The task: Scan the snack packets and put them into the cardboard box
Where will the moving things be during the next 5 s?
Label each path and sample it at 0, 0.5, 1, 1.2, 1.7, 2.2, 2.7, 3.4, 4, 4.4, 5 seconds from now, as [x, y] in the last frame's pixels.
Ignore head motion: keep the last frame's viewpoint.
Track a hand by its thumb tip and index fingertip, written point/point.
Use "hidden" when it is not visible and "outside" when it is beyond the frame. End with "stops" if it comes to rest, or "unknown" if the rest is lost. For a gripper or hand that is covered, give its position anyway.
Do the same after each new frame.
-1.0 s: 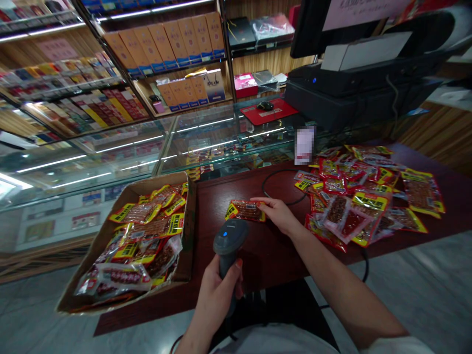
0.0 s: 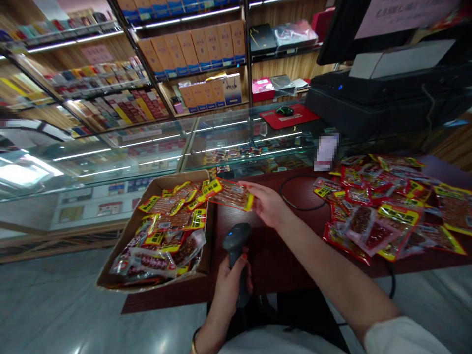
yellow-edged snack packet: [229, 194] [188, 194] stops
clear-wrapped snack packet: [324, 187] [311, 184] [297, 181] [278, 198] [277, 203] [268, 217] [268, 212] [268, 215] [267, 216] [267, 216] [221, 202]
left hand: [246, 254]/[246, 252] [248, 254]/[247, 253] [247, 254]/[246, 252] [247, 254]/[246, 253] [248, 254]/[247, 252] [247, 255]/[247, 253] [254, 260]/[252, 256] [256, 268]/[252, 266] [254, 267]/[251, 270] [256, 265]/[253, 265] [244, 256]/[243, 254]
right hand: [244, 189]/[238, 185] [304, 188]/[300, 176] [302, 190]/[296, 183] [283, 194]/[279, 192] [277, 208]/[275, 203] [269, 212]/[268, 200] [272, 218]/[262, 208] [277, 221]/[267, 214] [276, 220]/[266, 214] [276, 221]/[266, 215] [222, 206]/[218, 192]

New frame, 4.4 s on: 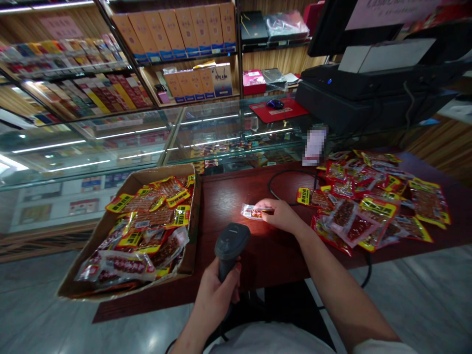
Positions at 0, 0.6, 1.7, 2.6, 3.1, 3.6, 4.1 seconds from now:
dark gray barcode scanner: [231, 252] [219, 251] [219, 252] [222, 250] [221, 252] [231, 253] [236, 252]
clear-wrapped snack packet: [255, 211] [206, 198] [155, 224] stops
yellow-edged snack packet: [313, 198] [313, 198] [292, 207] [259, 203] [260, 210] [262, 215] [262, 217]
left hand: [242, 263]/[240, 263] [230, 254]/[230, 251] [228, 253]/[229, 251] [231, 253]/[231, 251] [230, 254]/[230, 251] [242, 266]/[237, 272] [243, 273]/[241, 277]
right hand: [264, 216]/[254, 210] [207, 202]/[202, 187] [299, 213]/[283, 196] [260, 205]/[261, 198] [265, 210]/[258, 204] [261, 210]/[258, 193] [267, 214]/[255, 197]

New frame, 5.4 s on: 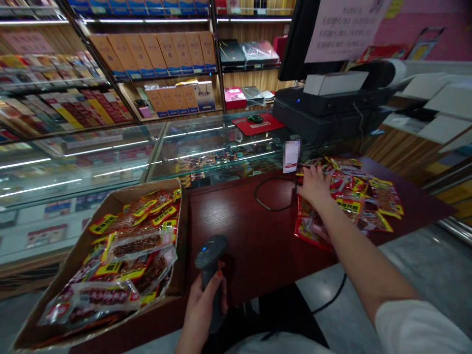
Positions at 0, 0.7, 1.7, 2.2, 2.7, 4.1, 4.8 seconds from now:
dark gray barcode scanner: [212, 267] [211, 268] [224, 258] [226, 255] [209, 268] [206, 264] [212, 262]
red snack packet: hidden [241, 197] [239, 223] [240, 225] [230, 209] [137, 232] [137, 232]
red snack packet: hidden [318, 191] [318, 191] [318, 191] [318, 191] [304, 186] [242, 210]
left hand: [222, 271]/[222, 268] [220, 270]/[221, 269] [234, 274]/[231, 281] [237, 269]/[234, 273] [218, 269]/[219, 267] [217, 265]/[217, 264] [223, 262]/[223, 261]
right hand: [299, 185]/[301, 169] [249, 206]/[248, 198] [244, 219]/[239, 208] [244, 220]/[238, 211] [238, 206]/[235, 192] [298, 185]/[306, 171] [246, 208]/[244, 205]

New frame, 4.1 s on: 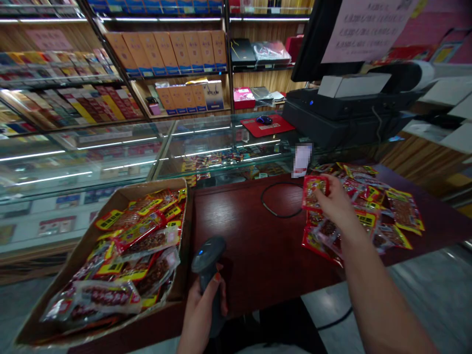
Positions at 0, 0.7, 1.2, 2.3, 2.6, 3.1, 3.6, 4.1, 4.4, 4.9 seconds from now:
dark gray barcode scanner: [209, 268] [216, 267] [235, 267] [233, 272] [234, 272] [234, 275] [233, 274] [234, 272] [237, 272] [224, 274]
red snack packet: [315, 192] [248, 214] [250, 220] [249, 223] [250, 223] [249, 224] [249, 225] [249, 225] [249, 227] [243, 205]
left hand: [220, 271]/[220, 269] [227, 268]/[226, 265] [243, 288]/[240, 289] [243, 292]/[241, 297] [242, 293]/[241, 296] [242, 294]/[239, 297] [240, 294]/[239, 297] [241, 293]/[240, 291] [242, 288]/[242, 291] [233, 283]/[233, 280]
right hand: [309, 190]/[317, 176] [252, 212]/[250, 208] [249, 215]/[247, 204] [248, 216]/[244, 208] [248, 216]/[243, 209] [248, 218]/[244, 209] [247, 219]/[244, 211] [247, 219]/[243, 211] [246, 220]/[244, 211] [247, 200]/[246, 193]

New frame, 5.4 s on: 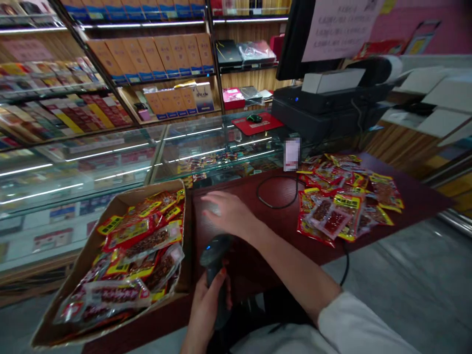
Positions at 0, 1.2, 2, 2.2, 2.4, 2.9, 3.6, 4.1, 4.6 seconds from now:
dark gray barcode scanner: [215, 264] [215, 260] [233, 255] [234, 247] [230, 244] [224, 244] [211, 259] [219, 252] [221, 251]
clear-wrapped snack packet: [321, 210] [250, 196] [253, 197] [252, 195] [251, 198] [247, 200] [161, 211] [166, 218] [166, 218]
red snack packet: [334, 221] [334, 221] [334, 221] [334, 221] [334, 221] [334, 221] [334, 221] [334, 221] [318, 210]
left hand: [223, 268]/[224, 265] [225, 260]/[225, 261] [246, 264]/[241, 266] [249, 255]/[244, 256] [242, 247]/[237, 246] [238, 247]/[233, 250] [224, 259]/[226, 258] [229, 254]/[226, 251] [231, 252]/[229, 252]
right hand: [207, 211]/[203, 197] [257, 202]/[246, 198] [249, 201]/[249, 198] [249, 199]/[247, 196] [248, 201]/[246, 196] [245, 203]/[242, 197] [178, 211]/[181, 201] [317, 212]/[314, 203] [323, 224]/[318, 214]

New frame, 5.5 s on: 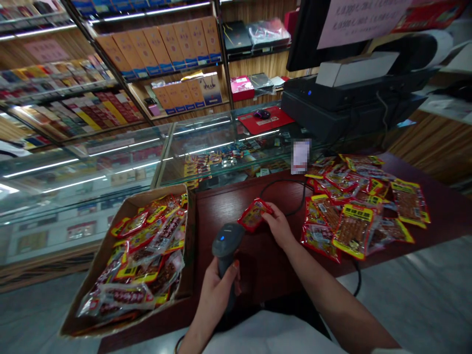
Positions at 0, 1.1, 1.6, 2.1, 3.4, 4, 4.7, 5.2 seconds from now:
dark gray barcode scanner: [228, 253] [224, 251] [225, 252] [223, 251] [243, 258] [245, 259] [235, 258] [218, 267]
red snack packet: [255, 214] [264, 217] [261, 213] [258, 215] [261, 209] [260, 211] [262, 209] [146, 228]
left hand: [240, 260]/[236, 263] [236, 260]/[234, 257] [236, 261]/[232, 261] [235, 261]/[232, 262] [249, 276]/[246, 280] [249, 274]/[248, 276] [240, 269]/[239, 267] [229, 262]/[228, 264]
right hand: [261, 214]/[261, 204] [269, 211]/[264, 203] [264, 219]/[266, 204] [264, 220]/[263, 208] [265, 206]/[263, 199] [265, 207]/[263, 199] [264, 204]/[265, 200] [180, 220]/[178, 199]

